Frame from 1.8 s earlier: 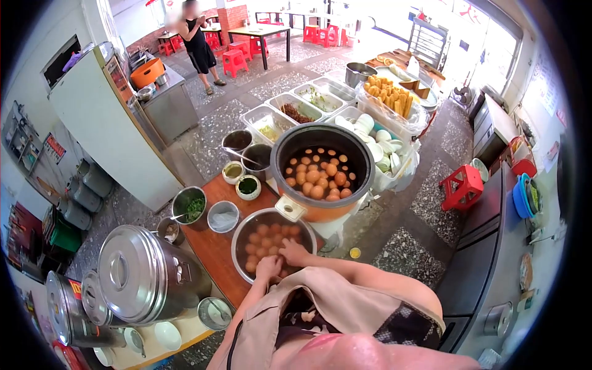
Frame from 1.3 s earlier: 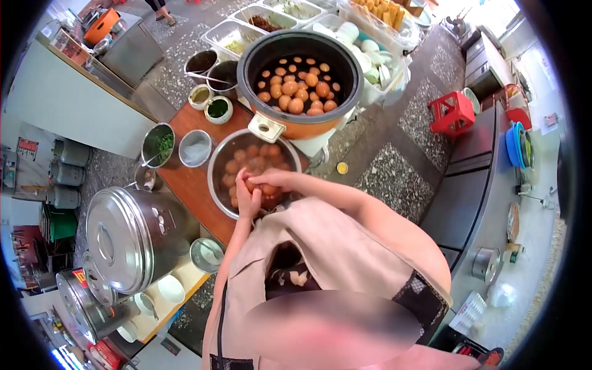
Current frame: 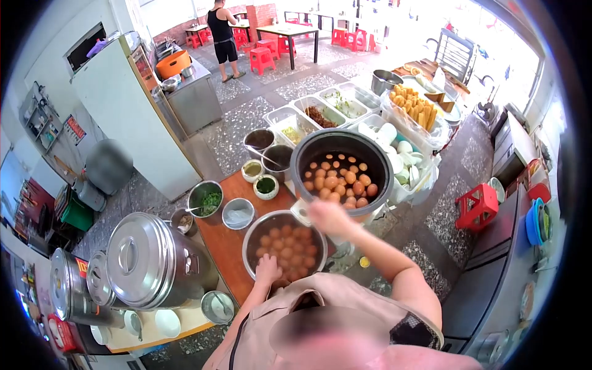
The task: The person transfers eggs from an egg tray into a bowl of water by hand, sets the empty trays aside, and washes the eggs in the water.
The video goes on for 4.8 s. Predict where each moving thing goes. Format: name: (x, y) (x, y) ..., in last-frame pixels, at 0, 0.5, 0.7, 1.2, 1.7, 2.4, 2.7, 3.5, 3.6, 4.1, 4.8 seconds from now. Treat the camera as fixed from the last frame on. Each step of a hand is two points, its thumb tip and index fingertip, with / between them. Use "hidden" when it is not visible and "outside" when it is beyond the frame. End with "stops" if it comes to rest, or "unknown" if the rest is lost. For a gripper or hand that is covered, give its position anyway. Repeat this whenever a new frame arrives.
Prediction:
left hand: (278, 267)/(274, 261) (281, 271)/(277, 268) (280, 275)/(276, 269) (281, 264)/(277, 261) (284, 264)/(276, 260) (286, 262)/(277, 257) (283, 263)/(280, 259) (283, 261)/(281, 260) (286, 266)/(284, 260) (286, 269)/(285, 257) (277, 244)/(284, 244)
right hand: (311, 215)/(314, 214) (292, 272)/(290, 268) (290, 274)/(288, 270) (294, 263)/(287, 254) (287, 258)/(294, 257) (293, 258)/(295, 254) (289, 262)/(287, 259) (294, 260)/(288, 255) (296, 259)/(289, 253) (289, 256)/(293, 253) (282, 249)/(279, 259)

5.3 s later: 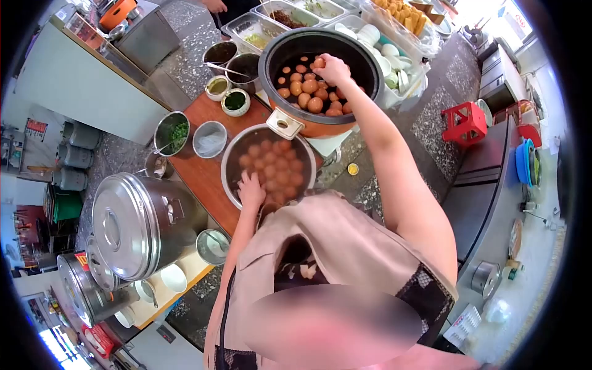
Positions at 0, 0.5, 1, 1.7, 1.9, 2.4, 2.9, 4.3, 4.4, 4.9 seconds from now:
left hand: (264, 186)/(255, 174) (258, 185)/(255, 180) (280, 205)/(279, 194) (284, 200)/(279, 186) (280, 196)/(281, 186) (279, 190)/(273, 187) (275, 190)/(270, 183) (273, 187)/(273, 182) (274, 189)/(273, 181) (279, 191)/(274, 189)
right hand: (315, 69)/(322, 57) (314, 76)/(315, 70) (280, 168)/(280, 166) (281, 190)/(284, 186) (280, 186)/(277, 177) (278, 185)/(277, 183) (278, 185)/(282, 173) (281, 183)/(275, 177) (282, 183)/(278, 173) (276, 184)/(281, 176)

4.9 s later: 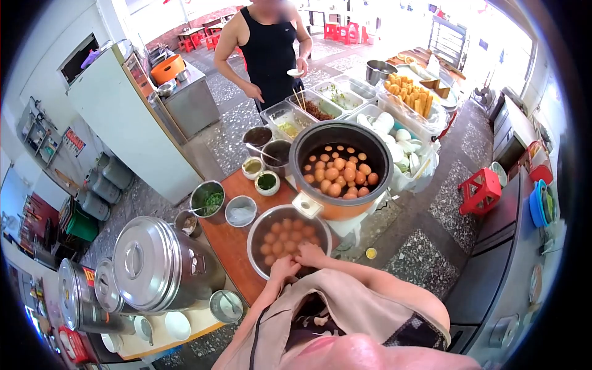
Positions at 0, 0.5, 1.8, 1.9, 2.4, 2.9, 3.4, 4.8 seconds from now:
brown egg: hidden hidden hidden (284, 257) (309, 185) (348, 154) hidden hidden
brown egg: hidden hidden (299, 256) (300, 260) (324, 201) (364, 167) hidden hidden
left hand: (297, 263)/(293, 261) (295, 263)/(294, 256) (284, 251)/(287, 255) (278, 249)/(284, 250) (282, 246)/(279, 239) (281, 248)/(280, 242) (285, 263)/(284, 253) (290, 255)/(286, 254)
right hand: (295, 256)/(301, 251) (297, 257)/(302, 250) (292, 251)/(298, 256) (290, 248)/(291, 258) (312, 186)/(310, 182) (345, 157)/(350, 147) (312, 218)/(311, 216) (296, 258)/(297, 256)

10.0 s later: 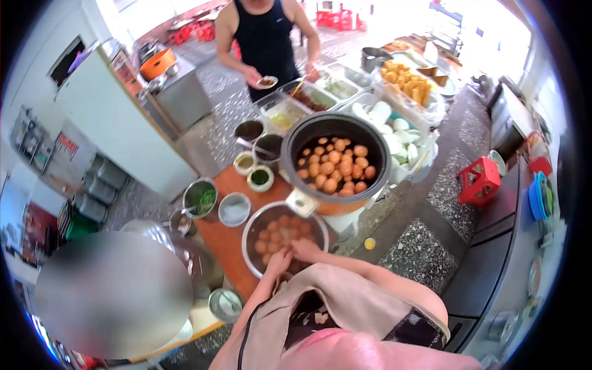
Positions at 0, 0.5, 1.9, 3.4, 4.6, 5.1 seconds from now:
brown egg: hidden hidden (293, 255) (302, 174) hidden hidden
left hand: (291, 252)/(291, 250) (289, 249)/(288, 252) (294, 262)/(291, 249) (288, 270)/(289, 263) (290, 257)/(290, 252) (291, 258)/(284, 254)
right hand: (292, 253)/(293, 247) (297, 254)/(295, 249) (297, 249)/(299, 244) (291, 164)/(293, 159) (296, 259)/(295, 250) (295, 259)/(296, 256)

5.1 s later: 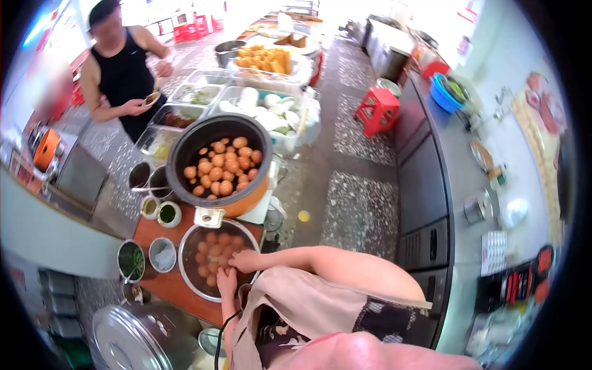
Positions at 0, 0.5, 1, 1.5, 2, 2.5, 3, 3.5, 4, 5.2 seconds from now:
right hand: (237, 268)/(236, 265) (242, 268)/(234, 259) (235, 268)/(228, 266) (232, 268)/(232, 261) (235, 265)/(227, 257) (233, 269)/(224, 263) (234, 268)/(224, 263) (234, 272)/(222, 264) (231, 272)/(219, 260) (233, 270)/(225, 260)

